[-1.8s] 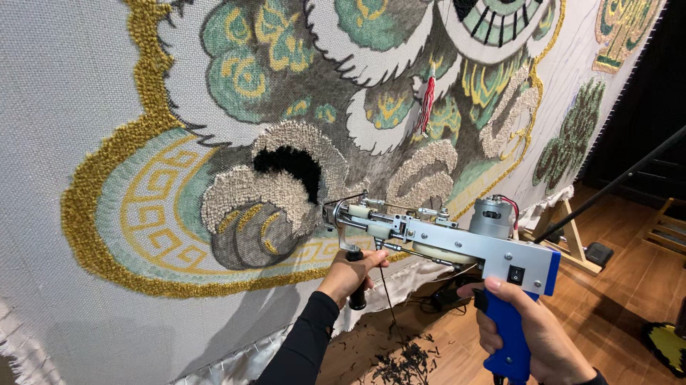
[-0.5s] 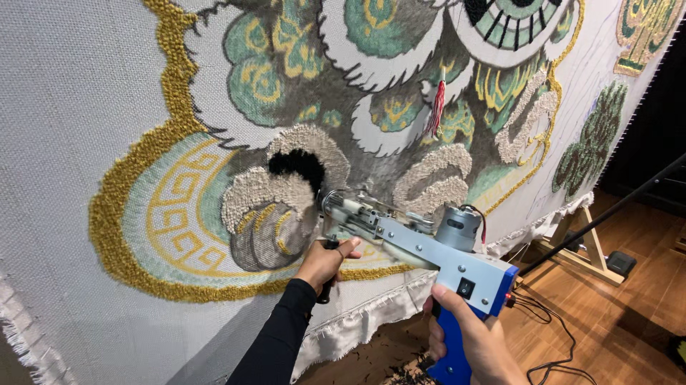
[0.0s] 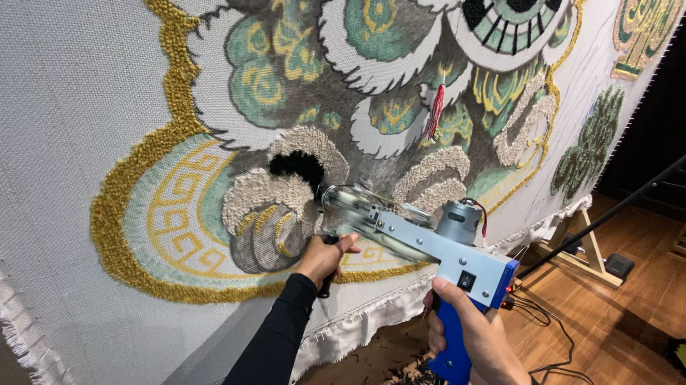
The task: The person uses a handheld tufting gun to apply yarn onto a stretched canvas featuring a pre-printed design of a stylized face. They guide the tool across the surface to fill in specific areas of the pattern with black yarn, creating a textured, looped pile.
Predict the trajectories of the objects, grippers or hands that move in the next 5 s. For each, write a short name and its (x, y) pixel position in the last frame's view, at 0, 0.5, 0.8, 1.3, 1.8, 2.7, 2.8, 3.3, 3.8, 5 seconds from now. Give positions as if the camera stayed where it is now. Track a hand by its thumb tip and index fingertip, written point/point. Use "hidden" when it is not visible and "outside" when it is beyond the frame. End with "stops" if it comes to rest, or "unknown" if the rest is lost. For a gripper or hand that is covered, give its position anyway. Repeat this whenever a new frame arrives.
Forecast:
blue and silver tufting gun: (431, 246) (436, 241) (439, 235) (441, 231) (492, 234) (542, 234) (546, 226) (520, 195) (514, 218) (501, 240)
left hand: (354, 235)/(353, 247) (355, 230)/(353, 239) (357, 224)/(357, 233) (357, 220)/(360, 228) (406, 235)/(398, 225) (441, 257)/(454, 264) (442, 254)/(454, 257) (411, 226)/(421, 229) (402, 229)/(409, 228) (391, 229)/(391, 225)
right hand: (437, 277)/(432, 303) (439, 274)/(433, 299) (444, 268)/(433, 291) (447, 264)/(431, 286) (522, 279)/(496, 289) (663, 286)/(574, 272) (615, 294)/(547, 265) (627, 368)/outside outside (666, 228)/(653, 215)

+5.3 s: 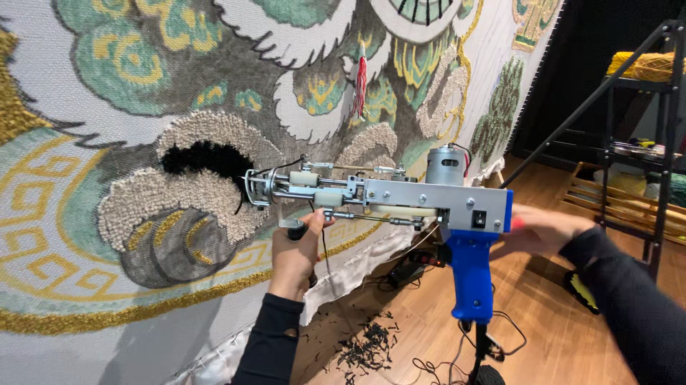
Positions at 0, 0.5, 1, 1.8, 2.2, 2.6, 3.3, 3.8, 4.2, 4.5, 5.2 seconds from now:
blue and silver tufting gun: (429, 198) (439, 218) (430, 230) (410, 232) (397, 231) (374, 237) (365, 250) (363, 248) (365, 241) (367, 231) (367, 225)
left hand: (321, 212)/(330, 218) (339, 226)/(342, 237) (334, 239)/(338, 251) (326, 248)/(327, 261) (315, 246)/(317, 259) (305, 253)/(294, 245) (291, 252)/(292, 265) (287, 244)/(285, 245) (284, 235)/(285, 247) (286, 227)/(282, 236) (285, 219)/(285, 223)
right hand: (501, 217)/(463, 204) (475, 242)/(437, 259) (458, 259)/(436, 274) (437, 259)/(417, 282) (420, 260)/(404, 282) (406, 273)/(390, 281) (372, 297)/(364, 304) (367, 294)/(366, 307) (368, 286)/(366, 302) (370, 275)/(366, 295) (370, 269)/(364, 285)

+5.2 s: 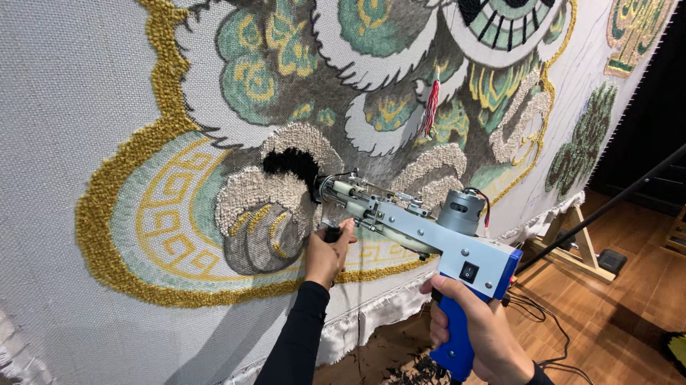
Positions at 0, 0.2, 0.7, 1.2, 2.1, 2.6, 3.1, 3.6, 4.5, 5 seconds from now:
blue and silver tufting gun: (433, 236) (433, 232) (436, 231) (433, 254) (517, 240) (491, 248) (479, 249) (467, 246) (422, 250) (425, 245)
left hand: (353, 222)/(351, 226) (350, 223)/(346, 226) (353, 218)/(350, 228) (354, 224)/(355, 221) (406, 241)/(403, 245) (392, 257)/(393, 265) (385, 263)/(384, 271) (379, 264)/(375, 273) (352, 248)/(343, 244) (352, 241)/(342, 237)
right hand: (437, 276)/(428, 292) (437, 274)/(430, 292) (441, 274)/(429, 290) (434, 296)/(430, 292) (551, 291)/(511, 293) (519, 288)/(489, 298) (503, 284)/(476, 297) (490, 284)/(463, 297) (434, 288)/(429, 307) (435, 283)/(425, 301)

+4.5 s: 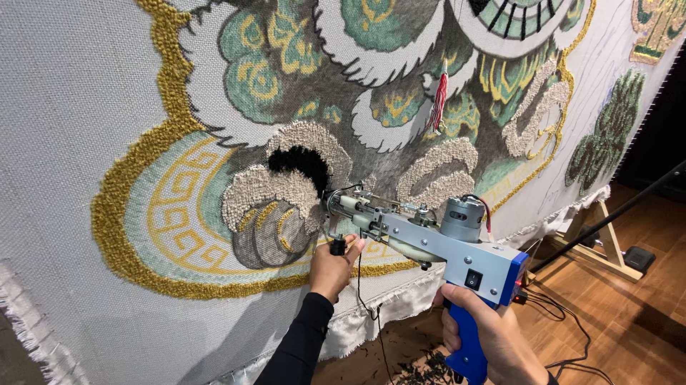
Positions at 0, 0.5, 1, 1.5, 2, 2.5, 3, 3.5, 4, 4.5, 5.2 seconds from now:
blue and silver tufting gun: (435, 245) (438, 240) (439, 237) (439, 236) (440, 235) (442, 234) (504, 230) (522, 233) (524, 230) (495, 240) (490, 240)
left hand: (363, 242)/(354, 238) (363, 236)/(353, 231) (361, 231)/(355, 227) (357, 227)/(351, 226) (356, 225)/(354, 222) (359, 224)/(356, 221) (402, 235)/(405, 230) (417, 231)/(423, 237) (415, 234)/(418, 238) (404, 257)/(405, 268) (400, 260)/(401, 269)
right hand: (447, 285)/(441, 303) (448, 280)/(438, 298) (446, 275)/(437, 294) (445, 274)/(433, 292) (445, 275)/(434, 294) (450, 277)/(433, 289) (532, 279)/(494, 282) (554, 281)/(510, 283) (559, 280)/(514, 284) (526, 278)/(492, 291) (521, 277)/(487, 292)

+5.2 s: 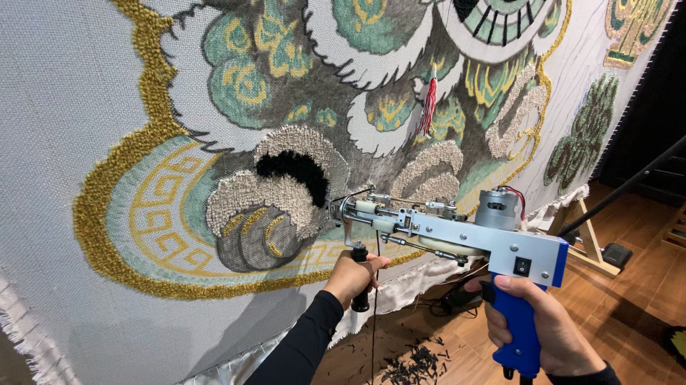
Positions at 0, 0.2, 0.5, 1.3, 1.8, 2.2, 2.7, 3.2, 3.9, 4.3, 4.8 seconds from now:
blue and silver tufting gun: (472, 237) (458, 236) (429, 239) (419, 243) (421, 242) (421, 240) (423, 236) (423, 235) (484, 234) (495, 235) (474, 241)
left hand: (385, 259)/(386, 268) (378, 248)/(376, 264) (362, 239)/(360, 246) (341, 238)/(334, 243) (343, 234)/(336, 242) (343, 232)/(337, 242) (342, 228)/(338, 235) (343, 227)/(339, 234) (390, 233)/(392, 236) (396, 238)/(398, 235) (383, 252)/(389, 258)
right hand: (500, 272)/(469, 287) (486, 273)/(458, 286) (448, 281)/(432, 285) (426, 282)/(422, 300) (427, 278)/(419, 297) (426, 276)/(420, 296) (429, 273)/(421, 293) (428, 273)/(419, 292) (519, 282)/(482, 288) (530, 283)/(492, 289) (503, 277)/(472, 294)

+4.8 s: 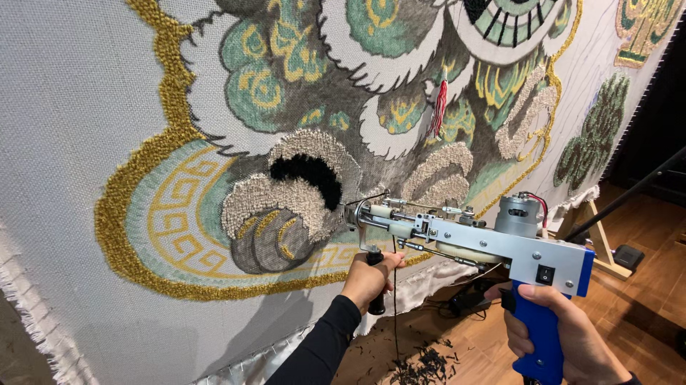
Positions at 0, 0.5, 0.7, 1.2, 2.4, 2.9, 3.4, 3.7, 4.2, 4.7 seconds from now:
blue and silver tufting gun: (491, 244) (489, 242) (481, 242) (445, 253) (436, 248) (434, 248) (435, 247) (436, 246) (449, 242) (512, 237)
left hand: (397, 255)/(403, 260) (397, 256)/(399, 265) (394, 253)/(395, 264) (374, 245)/(374, 258) (357, 233)/(355, 241) (358, 229)/(357, 238) (359, 230)/(356, 236) (358, 227)/(356, 233) (371, 229)/(368, 233) (424, 243)/(420, 241)
right hand: (521, 280)/(490, 297) (520, 281)/(488, 297) (511, 281)/(480, 296) (456, 296)/(453, 298) (443, 287)/(431, 302) (440, 288)/(431, 303) (441, 287)/(432, 302) (442, 286)/(432, 300) (467, 290)/(455, 295) (554, 285)/(516, 290)

